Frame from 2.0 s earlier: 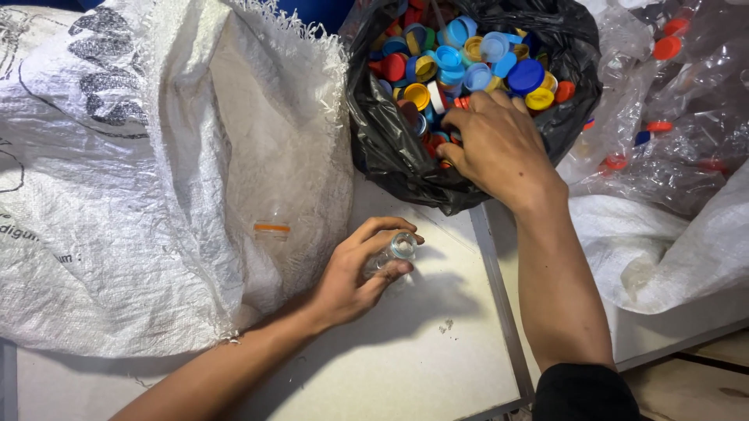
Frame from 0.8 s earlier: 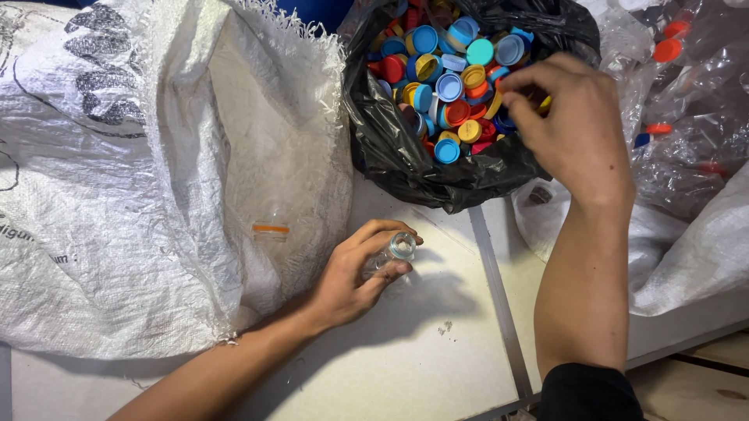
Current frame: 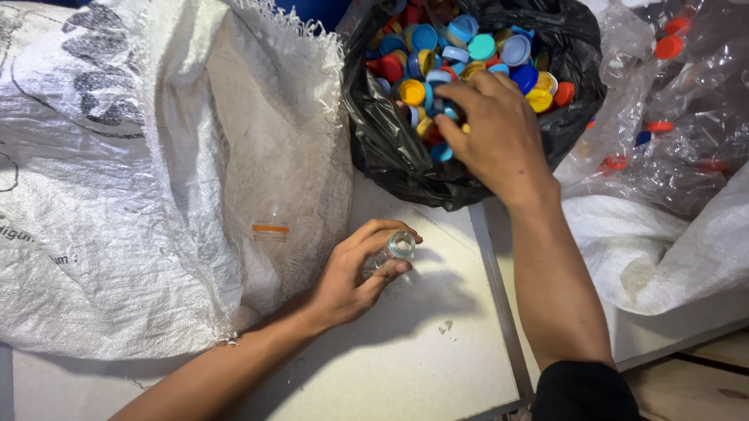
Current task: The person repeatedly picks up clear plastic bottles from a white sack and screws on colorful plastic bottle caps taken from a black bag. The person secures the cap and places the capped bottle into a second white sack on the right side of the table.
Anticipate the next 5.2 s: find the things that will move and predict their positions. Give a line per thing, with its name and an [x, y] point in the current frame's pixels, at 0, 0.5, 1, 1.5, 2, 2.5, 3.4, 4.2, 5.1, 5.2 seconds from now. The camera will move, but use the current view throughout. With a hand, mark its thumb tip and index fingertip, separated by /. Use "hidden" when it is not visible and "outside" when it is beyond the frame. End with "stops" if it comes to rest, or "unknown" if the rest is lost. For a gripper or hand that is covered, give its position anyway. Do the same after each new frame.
orange-red bottle cap: hidden hidden hidden hidden hidden hidden hidden [432, 65] [388, 215] [390, 225]
light blue bottle cap: hidden hidden [455, 119] [396, 181] hidden hidden hidden hidden hidden hidden
left hand: [410, 268]/[415, 242] [409, 268]/[414, 239] [409, 267]/[412, 238] [401, 258]/[399, 228] [402, 260]/[404, 233] [402, 261]/[405, 232] [404, 263]/[406, 232] [404, 270]/[405, 238] [399, 260]/[400, 230] [400, 261]/[401, 230]
right hand: [438, 124]/[441, 91] [474, 107]/[490, 86] [437, 114]/[444, 95] [412, 175]/[400, 157] [500, 86]/[498, 53] [451, 114]/[453, 103] [423, 77]/[419, 68] [426, 75]/[442, 65] [398, 225]/[383, 205] [404, 237]/[386, 216]

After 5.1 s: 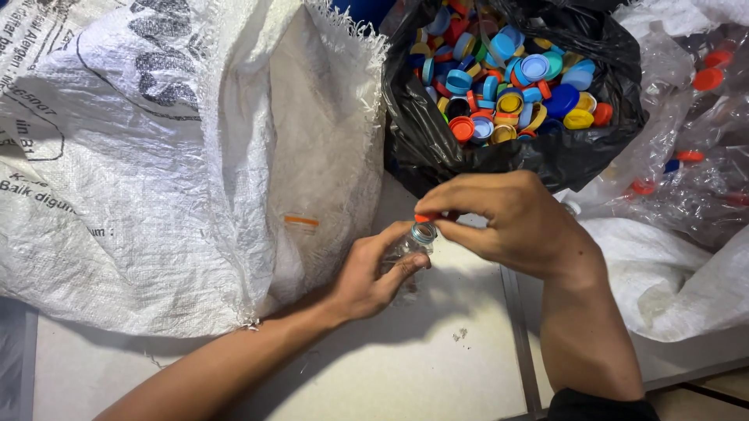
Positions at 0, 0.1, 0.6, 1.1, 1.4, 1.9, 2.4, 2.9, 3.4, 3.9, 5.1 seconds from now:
clear plastic bottle: [410, 250] [410, 253] [411, 253] [412, 259] [412, 261] [412, 261] [401, 254] [401, 256] [566, 216] [723, 189] hidden
orange-red bottle cap: [426, 216] [428, 226] [432, 232] [435, 239] [437, 244] [437, 246] [412, 219] [414, 224] [629, 213] outside hidden
left hand: [427, 262]/[430, 232] [428, 263]/[430, 232] [430, 262]/[434, 235] [431, 265]/[433, 248] [432, 269]/[432, 255] [427, 268]/[429, 260] [412, 249]/[419, 245] [407, 246]/[411, 236] [442, 288]/[413, 185] [449, 281]/[424, 189] [438, 272]/[438, 267]
right hand: [435, 227]/[422, 206] [441, 239]/[425, 217] [444, 250]/[428, 225] [442, 251]/[425, 225] [438, 260]/[434, 236] [445, 261]/[419, 243] [407, 240]/[425, 217] [393, 218]/[435, 236] [613, 236]/[628, 212] [740, 163]/outside [589, 137]/[605, 108]

